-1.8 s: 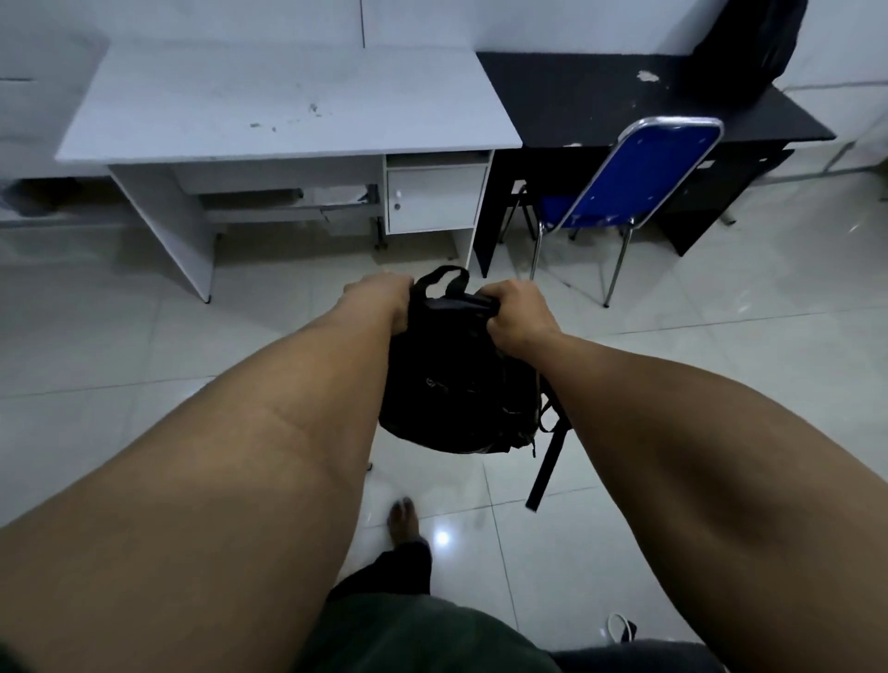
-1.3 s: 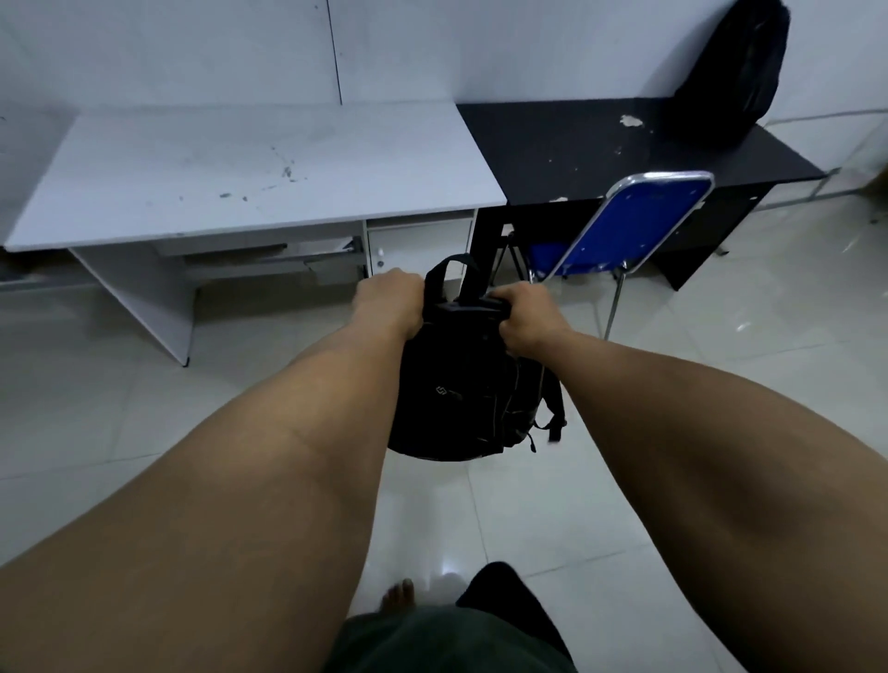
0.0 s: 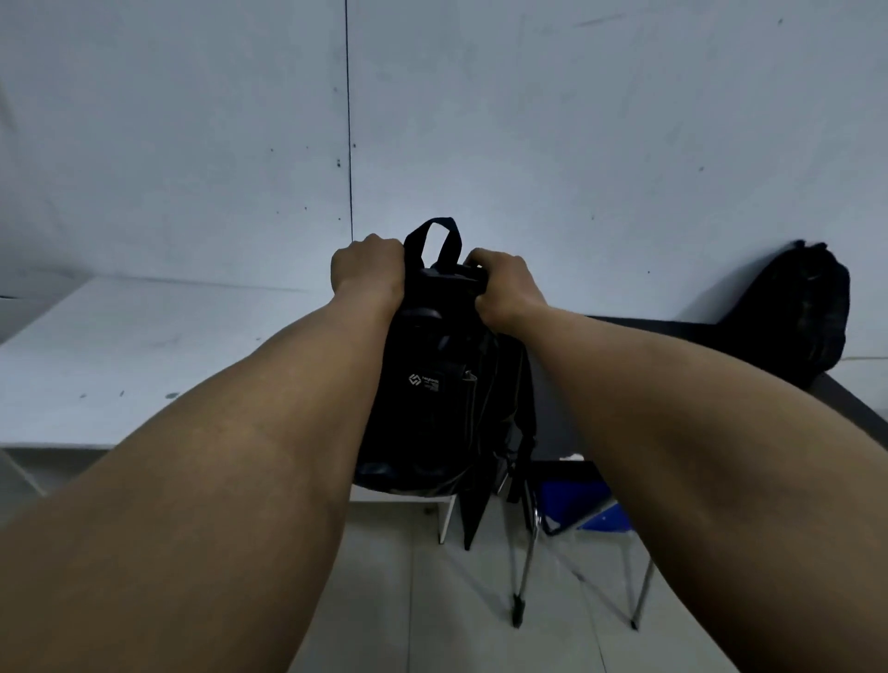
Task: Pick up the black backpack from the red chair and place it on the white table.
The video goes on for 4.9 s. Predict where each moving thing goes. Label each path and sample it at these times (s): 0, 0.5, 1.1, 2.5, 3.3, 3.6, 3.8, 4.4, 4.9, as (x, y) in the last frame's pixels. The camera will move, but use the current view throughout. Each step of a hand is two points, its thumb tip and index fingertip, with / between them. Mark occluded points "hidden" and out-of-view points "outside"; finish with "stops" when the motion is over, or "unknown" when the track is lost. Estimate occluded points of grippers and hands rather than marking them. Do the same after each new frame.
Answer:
black backpack with white logo: (438, 383) (436, 322) (446, 289) (439, 292) (438, 285) (434, 274) stops
left hand: (375, 279)/(386, 271) (389, 211)/(396, 201) (420, 188)/(420, 186) (415, 182)/(410, 165) (417, 185)/(418, 182) (420, 192)/(419, 188) (420, 206)/(420, 202) (391, 297)/(389, 299) (377, 416)/(376, 418)
right hand: (490, 295)/(466, 280) (477, 231)/(457, 221) (478, 202)/(464, 197) (463, 194)/(465, 187) (460, 190)/(467, 182) (459, 209)/(464, 203) (456, 228)/(462, 226) (419, 318)/(432, 319) (413, 425)/(426, 429)

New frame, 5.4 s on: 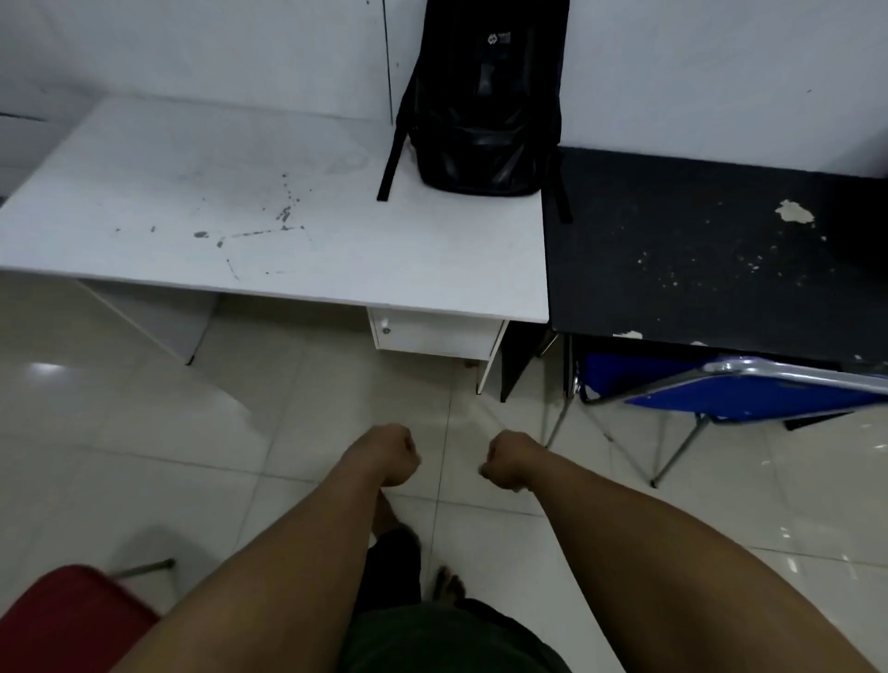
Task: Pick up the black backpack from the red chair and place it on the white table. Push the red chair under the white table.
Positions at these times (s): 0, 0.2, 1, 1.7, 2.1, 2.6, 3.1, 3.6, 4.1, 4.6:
red chair with chrome frame: (67, 631) (67, 631) (67, 631) (67, 631) (67, 631) (67, 631) (67, 631) (127, 653) (132, 658) (139, 663)
left hand: (419, 454)/(408, 447) (397, 508)/(386, 500) outside outside outside outside outside outside outside outside
right hand: (480, 466)/(497, 459) (474, 509)/(492, 499) outside outside outside outside outside outside outside outside

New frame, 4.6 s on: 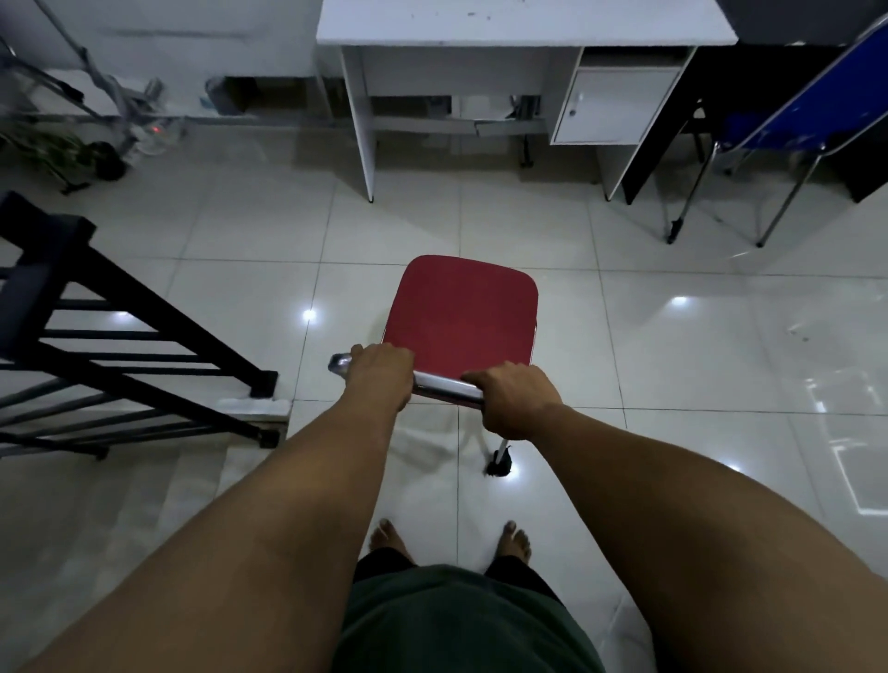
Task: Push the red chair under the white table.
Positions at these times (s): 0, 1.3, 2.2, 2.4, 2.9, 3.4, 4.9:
red chair with chrome frame: (455, 336) (477, 354) (474, 308) (475, 298) (473, 252) (477, 221) (471, 156)
left hand: (388, 384)/(401, 371) (475, 426)/(497, 405) (463, 346)/(488, 327) (458, 327)/(481, 310) (452, 243)/(471, 236) (465, 190)/(483, 182) (464, 93)/(475, 89)
right hand: (488, 401)/(463, 386) (586, 418)/(558, 406) (562, 342)/(540, 330) (554, 323)/(535, 311) (522, 246)/(516, 236) (523, 191)/(521, 183) (513, 96)/(510, 87)

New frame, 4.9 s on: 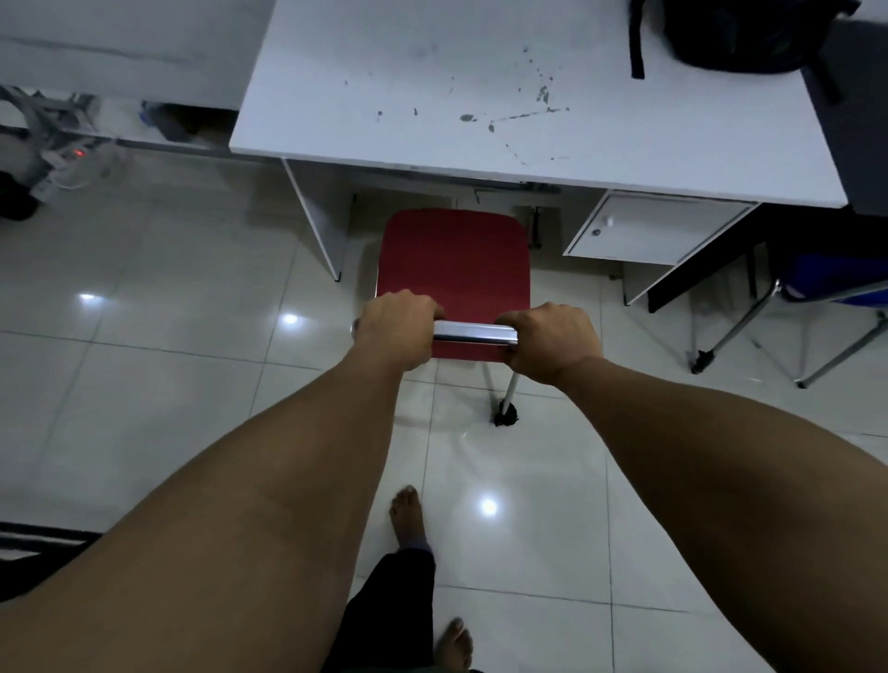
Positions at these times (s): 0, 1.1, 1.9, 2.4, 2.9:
red chair with chrome frame: (455, 286) (458, 185) (476, 170) stops
left hand: (421, 336)/(441, 320) (431, 200)/(448, 186) (439, 169)/(460, 159) (436, 168)/(457, 162) (455, 166)/(443, 157)
right hand: (500, 346)/(498, 323) (492, 211)/(495, 194) (506, 174)/(507, 158) (507, 174)/(507, 164) (517, 176)/(511, 175)

